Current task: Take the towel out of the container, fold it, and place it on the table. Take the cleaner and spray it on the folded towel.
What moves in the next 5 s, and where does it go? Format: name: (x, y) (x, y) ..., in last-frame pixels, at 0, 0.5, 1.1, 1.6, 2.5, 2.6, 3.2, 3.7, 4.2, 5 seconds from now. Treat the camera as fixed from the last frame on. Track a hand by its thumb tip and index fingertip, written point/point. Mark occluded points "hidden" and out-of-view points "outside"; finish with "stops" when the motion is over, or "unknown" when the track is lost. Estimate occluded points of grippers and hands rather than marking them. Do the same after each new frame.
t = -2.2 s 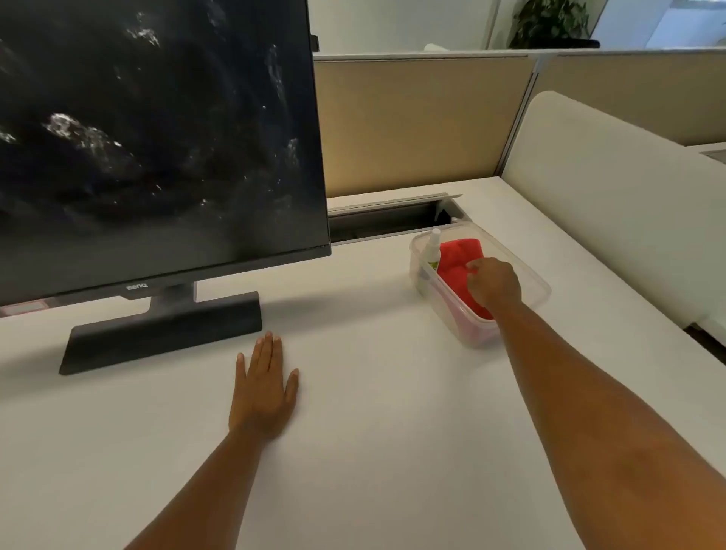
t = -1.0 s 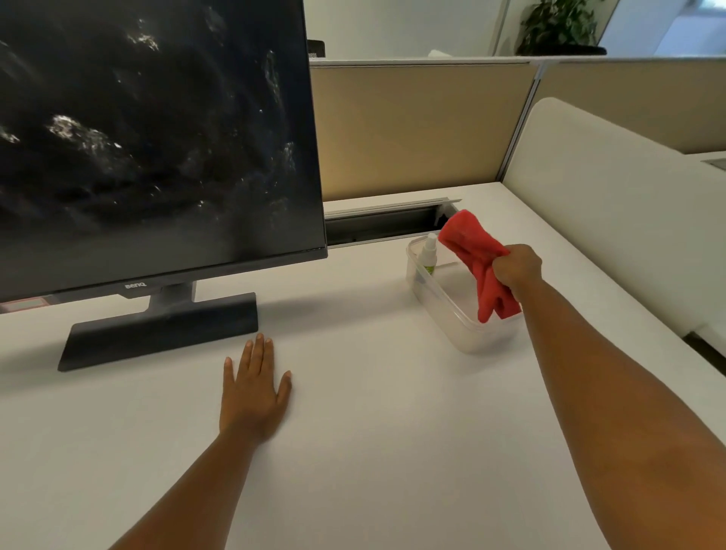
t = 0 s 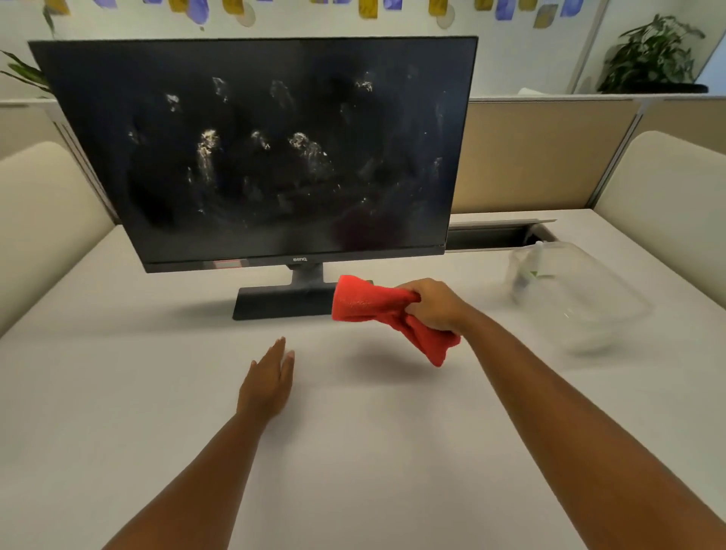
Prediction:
red towel: (394, 313) (342, 362) (353, 347) (350, 334) (354, 372) stops
small white spray bottle with green label: (529, 269) (529, 269) (529, 269) (529, 269) (529, 269) (529, 269) (529, 269) (529, 269) (526, 270) (542, 224)
left hand: (289, 353)/(282, 337) (288, 342)/(286, 335) (325, 329)/(316, 300) (313, 318)/(309, 314) (318, 341)/(319, 329) (326, 340)/(320, 320) (346, 365)/(329, 330) (363, 336)/(346, 307) (372, 340)/(348, 312) (380, 338)/(351, 312)
right hand: (407, 304)/(390, 296) (354, 356)/(353, 340) (374, 333)/(370, 327) (374, 297)/(371, 289) (388, 347)/(385, 343) (384, 339)/(383, 326) (366, 362)/(378, 332) (478, 284)/(477, 273) (530, 257)/(547, 254) (546, 214)/(553, 207)

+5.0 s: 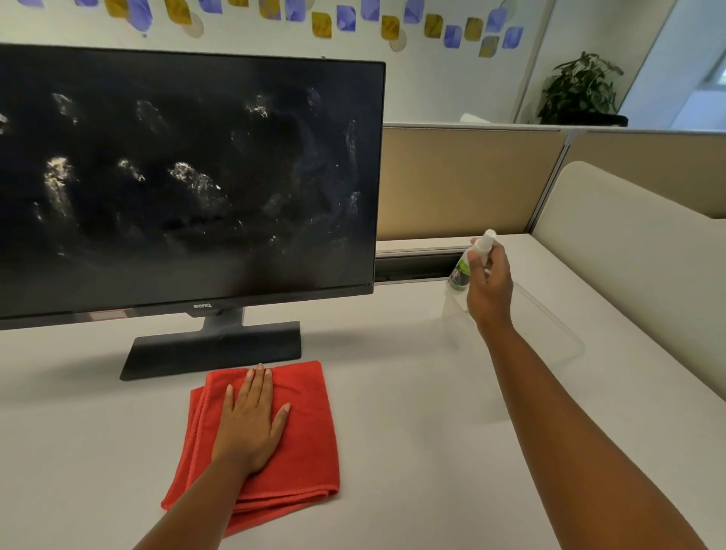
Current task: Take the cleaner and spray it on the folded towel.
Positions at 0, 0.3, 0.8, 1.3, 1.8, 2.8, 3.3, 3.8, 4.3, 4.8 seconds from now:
small white spray bottle with green label: (471, 261) (401, 293) (294, 354) (276, 367) (278, 395) (249, 401) (288, 387) (284, 409) (284, 422) (322, 422)
left hand: (290, 401)/(264, 364) (301, 375)/(285, 340) (302, 371)/(295, 353) (240, 393)/(236, 365) (203, 434)/(186, 392) (206, 435)/(195, 392) (204, 436)/(195, 394) (203, 447)/(196, 401) (204, 440)/(199, 394) (204, 438)/(198, 395)
right hand: (471, 253)/(479, 244) (405, 278)/(400, 264) (298, 326)/(286, 309) (266, 350)/(276, 321) (257, 385)/(268, 347) (245, 401)/(242, 367) (289, 386)/(287, 354) (282, 411)/(279, 378) (287, 422)/(276, 390) (315, 422)/(314, 382)

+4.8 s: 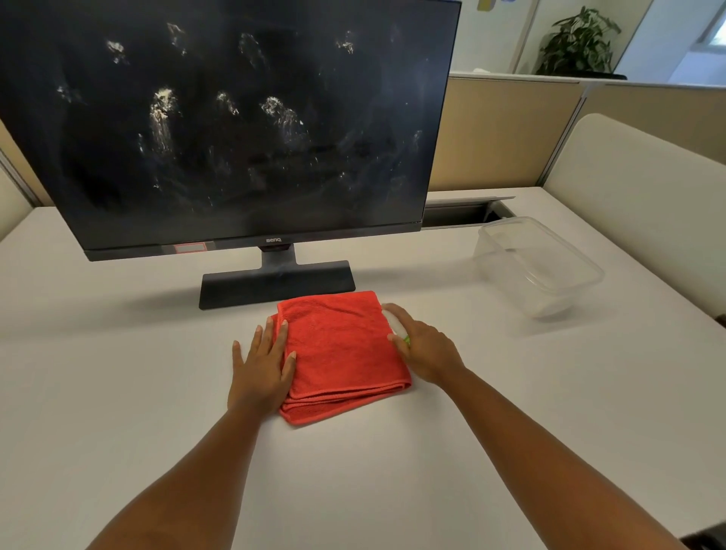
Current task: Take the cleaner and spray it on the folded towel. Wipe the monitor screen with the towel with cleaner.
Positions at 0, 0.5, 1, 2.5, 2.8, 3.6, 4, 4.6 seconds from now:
red towel: (339, 355) (339, 355) (339, 355) (345, 358) (343, 354) (314, 229) (257, 130) (232, 107)
small white spray bottle with green label: (399, 329) (422, 301) (420, 269) stops
left hand: (294, 348)/(279, 317) (292, 350)/(278, 316) (291, 349)/(272, 316) (287, 347)/(273, 317) (277, 351)/(260, 319) (155, 225)/(127, 184) (37, 85)/outside outside
right hand: (389, 332)/(384, 302) (411, 296)/(420, 274) (410, 268)/(425, 253) (359, 326)/(370, 332) (365, 315)/(362, 319) (322, 182)/(320, 183) (199, 81)/(218, 55) (126, 84)/(157, 51)

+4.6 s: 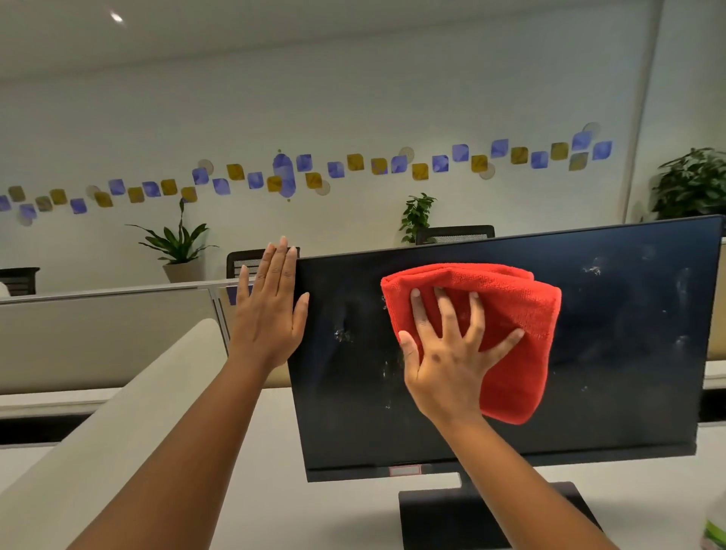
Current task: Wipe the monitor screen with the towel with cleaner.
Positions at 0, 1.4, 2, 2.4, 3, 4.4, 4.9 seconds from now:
red towel: (476, 335) (393, 314) (371, 379) (385, 436) (364, 365) (543, 444) (445, 333)
left hand: (306, 290)/(289, 245) (294, 280)/(291, 246) (293, 281)/(289, 249) (299, 284)/(289, 249) (300, 282)/(288, 248) (312, 281)/(293, 244) (354, 279)/(337, 242)
right hand: (397, 329)/(415, 295) (327, 308)/(333, 266) (307, 412)/(305, 362) (333, 479)/(316, 433) (307, 386)/(293, 348) (512, 472)/(480, 429) (385, 346)/(379, 305)

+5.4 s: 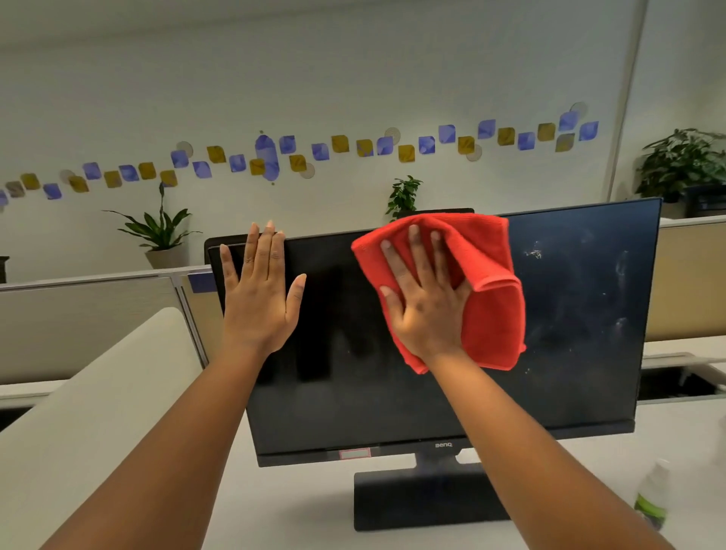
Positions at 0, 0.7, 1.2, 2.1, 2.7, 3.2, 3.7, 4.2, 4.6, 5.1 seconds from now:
red towel: (448, 290) (435, 301) (468, 360) (401, 400) (506, 298) (534, 291) (586, 305) (518, 300) (527, 357) (628, 252)
left hand: (302, 273)/(275, 228) (294, 264)/(278, 224) (296, 266)/(279, 224) (296, 265)/(278, 226) (303, 265)/(280, 226) (341, 258)/(316, 214) (433, 251)/(423, 206) (437, 244)/(421, 205) stops
right hand: (387, 281)/(392, 239) (360, 304)/(378, 257) (406, 360)/(405, 319) (351, 430)/(328, 396) (454, 291)/(435, 258) (477, 277)/(491, 230) (551, 273)/(577, 235) (457, 281)/(479, 237) (476, 355)/(464, 319) (589, 218)/(611, 182)

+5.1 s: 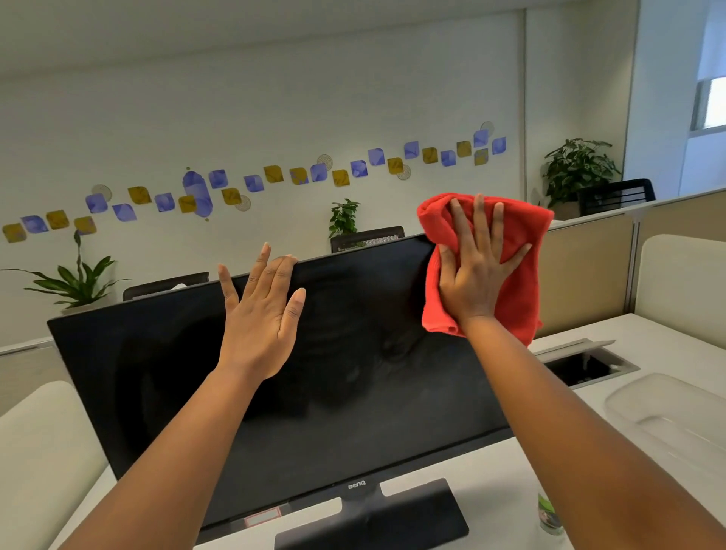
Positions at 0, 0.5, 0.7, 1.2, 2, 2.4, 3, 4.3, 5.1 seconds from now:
red towel: (484, 268) (503, 371) (478, 359) (394, 422) (456, 349) (434, 385) (460, 325) (499, 357) (394, 392)
left hand: (300, 286)/(290, 246) (304, 288)/(291, 246) (302, 289)/(290, 249) (301, 288)/(289, 251) (305, 288)/(292, 250) (309, 297)/(287, 249) (317, 300)/(289, 249) (318, 298)/(292, 250) (305, 305)/(278, 253)
right hand: (447, 240)/(462, 205) (474, 337)/(498, 315) (443, 327)/(476, 302) (346, 427)/(342, 385) (407, 326)/(441, 290) (410, 369)/(405, 331) (403, 328)/(433, 281) (460, 333)/(495, 307) (356, 406)/(343, 370)

